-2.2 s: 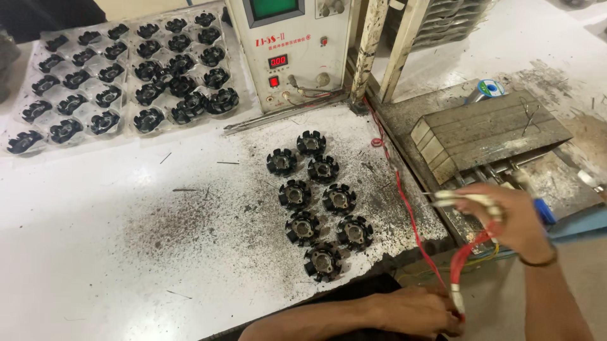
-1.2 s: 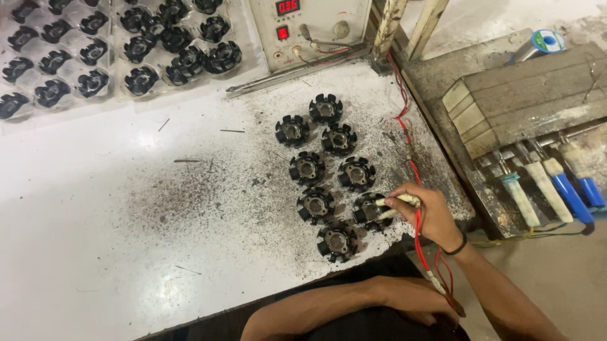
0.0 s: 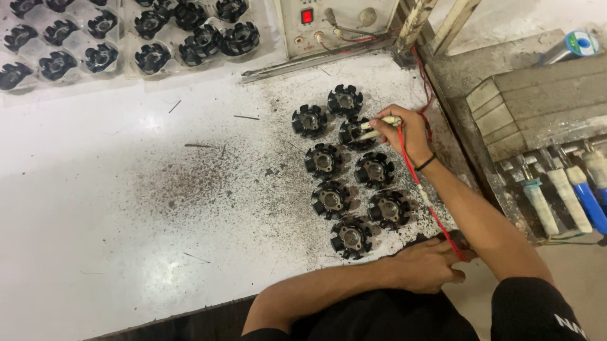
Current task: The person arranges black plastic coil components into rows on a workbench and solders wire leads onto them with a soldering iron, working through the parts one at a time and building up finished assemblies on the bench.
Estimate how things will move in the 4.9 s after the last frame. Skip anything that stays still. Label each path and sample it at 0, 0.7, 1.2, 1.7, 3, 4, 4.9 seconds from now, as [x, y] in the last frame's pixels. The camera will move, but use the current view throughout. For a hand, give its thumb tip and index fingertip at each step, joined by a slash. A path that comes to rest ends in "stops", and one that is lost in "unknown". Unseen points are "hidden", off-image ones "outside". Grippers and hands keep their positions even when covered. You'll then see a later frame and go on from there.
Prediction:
white test probe with red leads: [384, 123] [357, 79] [324, 86] [335, 117] [376, 189] hidden hidden
left hand: [440, 283]/[460, 282] [449, 262]/[456, 260] [446, 257]/[467, 253] [434, 258]/[443, 253] [441, 257]/[448, 252] [408, 184]/[411, 188] [164, 272]/[162, 275]
right hand: [363, 116]/[366, 115] [325, 69]/[332, 68] [293, 79]/[298, 75] [316, 117]/[319, 114] [365, 191]/[363, 185] outside [230, 136]/[225, 135]

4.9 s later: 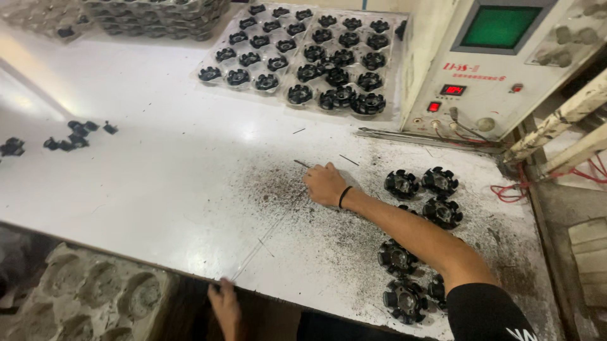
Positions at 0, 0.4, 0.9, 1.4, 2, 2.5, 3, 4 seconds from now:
black round stator core: [401, 184] [401, 184] [401, 184] [401, 184] [401, 184] [401, 184] [401, 184] [474, 161]
black round stator core: [397, 257] [397, 257] [397, 257] [397, 257] [397, 257] [397, 257] [397, 257] outside
clear plastic pocket tray: [90, 298] [90, 298] [90, 298] [81, 311] [61, 338] hidden hidden [323, 129]
thin solder wire: [266, 237] [264, 234] [254, 263] [254, 263] [254, 263] [254, 263] [254, 263] hidden
left hand: [213, 272]/[208, 272] [230, 259]/[234, 254] [122, 318]/[26, 340] [111, 179]/[67, 179] outside unknown
right hand: [312, 191]/[309, 188] [282, 226]/[276, 188] [243, 236]/[244, 190] [230, 213]/[232, 177] [364, 265]/[338, 196] [365, 239]/[340, 168] [468, 169]/[459, 131] [471, 181]/[467, 118]

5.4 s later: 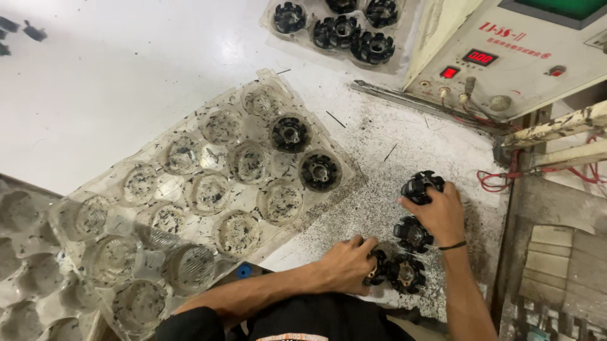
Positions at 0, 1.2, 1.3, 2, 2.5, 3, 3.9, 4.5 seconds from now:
black round stator core: [377, 267] [230, 114] [225, 114] [234, 95] [240, 97] [237, 85] stops
black round stator core: [422, 188] [271, 50] stops
black round stator core: [414, 234] [282, 192] [276, 187] [309, 152] stops
black round stator core: [408, 273] [408, 273] [408, 273] [408, 273] [368, 230] [283, 192] stops
left hand: [373, 291]/[365, 260] [255, 131]/[222, 116] [250, 126]/[216, 115] [246, 92]/[228, 92] [262, 103]/[232, 85] [147, 197]/[109, 184] [170, 193]/[142, 169] [169, 184]/[142, 158]
right hand: [403, 203]/[426, 197] [276, 218]/[279, 195] [265, 213]/[269, 190] [288, 197]/[277, 172] [346, 246]/[350, 215] [308, 159]/[306, 153] outside outside

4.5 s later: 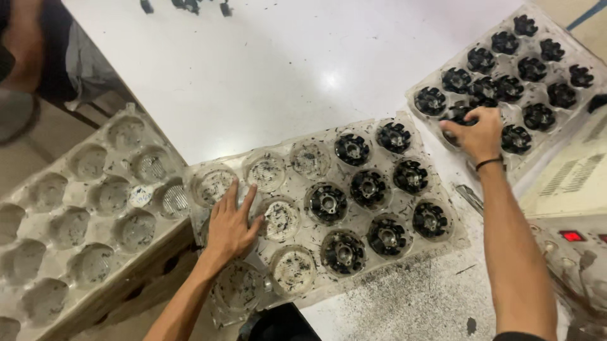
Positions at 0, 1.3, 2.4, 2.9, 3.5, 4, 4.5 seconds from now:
black round stator core: [411, 176] [411, 176] [411, 176] [401, 211] [438, 213] [579, 98] [558, 93]
black round stator core: [430, 219] [430, 219] [430, 219] [419, 257] [455, 264] [568, 157] [536, 138]
black round stator core: [327, 203] [327, 203] [327, 203] [308, 231] [318, 239] [433, 93] [456, 75]
black round stator core: [352, 149] [352, 149] [352, 149] [339, 173] [357, 178] [492, 58] [509, 47]
black round stator core: [394, 137] [394, 137] [394, 137] [385, 162] [413, 153] [560, 55] [551, 60]
black round stator core: [368, 188] [368, 188] [368, 188] [354, 217] [372, 223] [485, 103] [497, 88]
black round stator core: [387, 235] [387, 235] [387, 235] [372, 274] [395, 285] [491, 152] [492, 130]
black round stator core: [343, 253] [343, 253] [343, 253] [322, 286] [334, 299] [433, 144] [448, 114]
black round stator core: [462, 117] [296, 170] [296, 170] [292, 180] [303, 183] [438, 42] [466, 35]
black round stator core: hidden [249, 183] [249, 183] [244, 191] [252, 181] [402, 12] [426, 17]
black round stator core: [485, 89] [464, 99] [254, 254] [250, 260] [258, 265] [401, 60] [423, 49]
clear plastic pocket tray: [324, 207] [324, 207] [310, 231] [302, 238] [315, 242] [434, 93] [451, 77]
left hand: [260, 215]/[253, 184] [238, 221]/[235, 189] [182, 286]/[180, 260] [171, 276]/[170, 266] [150, 256]/[160, 246] outside outside
right hand: [434, 123]/[461, 123] [436, 109]/[470, 85] [413, 281]/[439, 269] [422, 241]/[443, 253] [470, 193]/[478, 202] outside [584, 90]/[604, 86]

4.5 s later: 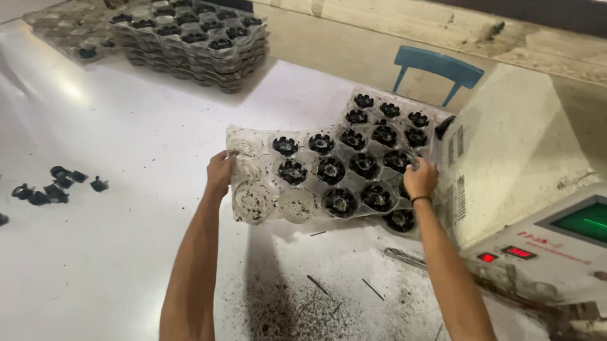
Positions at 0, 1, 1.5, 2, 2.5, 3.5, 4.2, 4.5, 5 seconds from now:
black round stator core: [396, 161] [421, 168] stops
black round stator core: [408, 189] [478, 182] stops
black round stator core: [330, 170] [397, 164] stops
black round stator core: [353, 139] [370, 135] stops
black round stator core: [384, 134] [375, 115] stops
black round stator core: [363, 165] [402, 139] stops
black round stator core: [377, 197] [450, 160] stops
black round stator core: [340, 202] [439, 179] stops
black round stator core: [321, 143] [363, 155] stops
black round stator core: [285, 145] [353, 180] stops
black round stator core: [292, 171] [393, 196] stops
clear plastic pocket tray: [328, 171] [389, 180] stops
bunch of small black plastic coil bobbins: [57, 187] [57, 187] [57, 187] [57, 187] [57, 187] [57, 187] [196, 308] [264, 308] outside
left hand: [238, 151]/[242, 144] [366, 275]/[350, 251] outside outside outside outside [250, 307]/[206, 263] [314, 327]/[260, 270] outside/[373, 330]
right hand: [407, 157]/[416, 150] [393, 279]/[400, 267] outside/[399, 315] outside/[397, 337] outside/[389, 333] outside/[353, 302] [211, 293]/[203, 267] [272, 290]/[262, 266] [371, 340]/[367, 311]

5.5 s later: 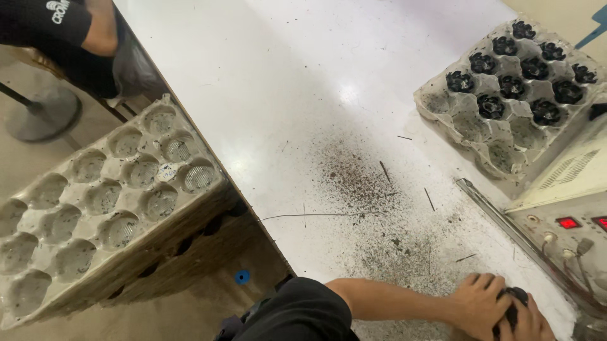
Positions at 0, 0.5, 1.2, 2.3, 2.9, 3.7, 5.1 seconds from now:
bunch of small black plastic coil bobbins: [512, 309] [507, 321] [514, 337] stops
small black plastic coil bobbin: hidden hidden [433, 278] [430, 283] [434, 269] [442, 260] [447, 260]
small dark scraping tool: hidden hidden [426, 313] hidden [444, 286] [431, 279] [427, 293]
left hand: [501, 336]/[510, 299] [447, 300]/[476, 297] [433, 280]/[444, 280] [419, 297]/[440, 282] [422, 278]/[447, 269] [435, 266]/[459, 265] [433, 276]/[464, 268]
right hand: [489, 304]/[502, 294] [464, 322]/[474, 314] [427, 314]/[435, 314] [458, 312]/[471, 301] [440, 300]/[451, 287] [427, 284]/[433, 286] [430, 303]/[431, 302]

